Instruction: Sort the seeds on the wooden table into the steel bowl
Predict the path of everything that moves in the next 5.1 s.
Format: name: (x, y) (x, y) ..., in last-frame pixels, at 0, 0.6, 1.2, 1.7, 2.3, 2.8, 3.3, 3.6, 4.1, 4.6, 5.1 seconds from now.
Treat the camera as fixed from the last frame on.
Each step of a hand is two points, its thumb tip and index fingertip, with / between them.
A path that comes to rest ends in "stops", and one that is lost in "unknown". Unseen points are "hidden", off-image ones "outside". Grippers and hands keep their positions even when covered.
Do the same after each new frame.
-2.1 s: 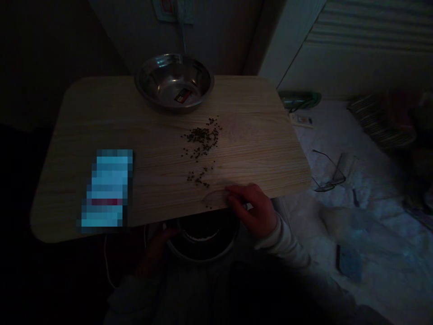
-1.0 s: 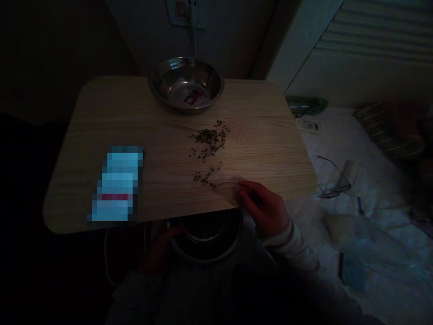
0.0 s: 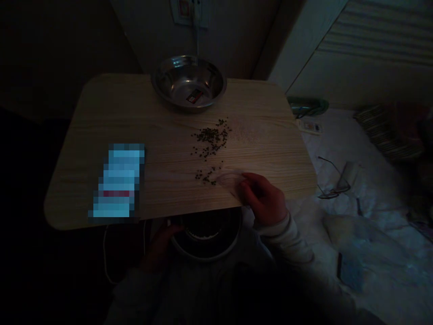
clear plastic scraper: (230, 181) (239, 173) (244, 152) (235, 161) (234, 165) (228, 171) (227, 179) (231, 186) (233, 191) (224, 208) (227, 195)
right hand: (242, 185)/(238, 176) (249, 174)/(248, 166) (255, 149)/(251, 145) (249, 156)/(243, 151) (248, 162)/(240, 158) (240, 169)/(231, 164) (239, 176)/(231, 172) (243, 183)/(235, 179) (246, 188)/(239, 184) (238, 203)/(228, 198) (241, 197)/(234, 189)

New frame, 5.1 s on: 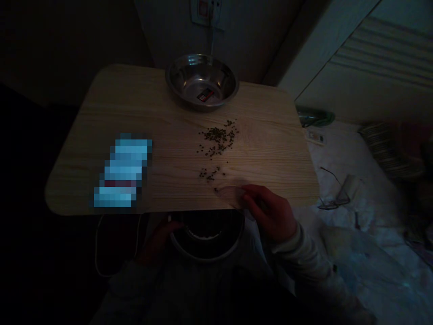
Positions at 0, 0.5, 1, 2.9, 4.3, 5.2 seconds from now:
clear plastic scraper: (231, 195) (233, 189) (230, 190) (228, 197) (225, 196) (221, 204)
right hand: (245, 199)/(238, 190) (249, 193)/(243, 185) (246, 193)/(238, 185) (243, 198)/(235, 191) (241, 195)/(232, 189) (235, 204)/(225, 198)

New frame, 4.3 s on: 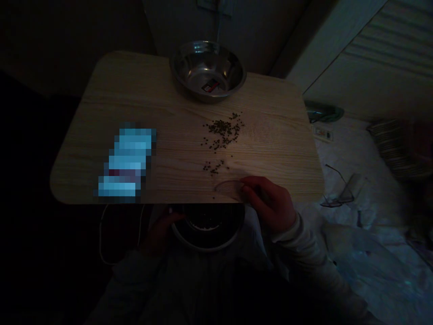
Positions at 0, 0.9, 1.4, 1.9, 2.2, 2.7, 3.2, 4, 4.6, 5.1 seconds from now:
clear plastic scraper: (229, 190) (224, 197) (225, 194) (226, 195) (219, 197) (220, 186) (241, 179) (246, 166) (252, 150) (256, 136)
right hand: (244, 189)/(236, 182) (239, 197)/(229, 191) (242, 201)/(235, 191) (242, 199)/(233, 191) (236, 202)/(230, 194) (232, 194)/(223, 192) (255, 181)/(247, 182) (259, 168)/(252, 168) (263, 150)/(258, 151) (270, 135)/(262, 137)

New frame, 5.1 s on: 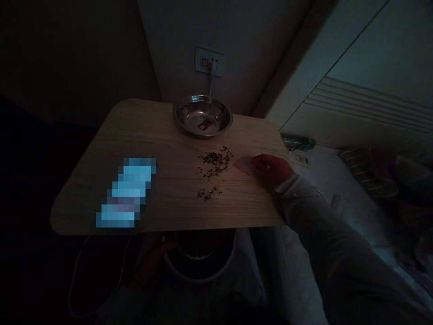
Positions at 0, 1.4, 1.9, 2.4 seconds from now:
clear plastic scraper: (244, 165) (235, 178) (234, 181) (232, 187)
right hand: (255, 165)/(249, 166) (248, 180)/(240, 171) (248, 180)/(239, 173) (247, 186)/(237, 178)

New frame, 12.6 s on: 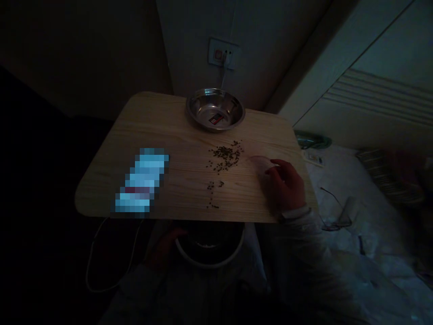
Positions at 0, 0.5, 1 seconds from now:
clear plastic scraper: (260, 164) (231, 199) (230, 204)
right hand: (270, 170)/(268, 162) (245, 201)/(238, 194) (244, 204)/(237, 196)

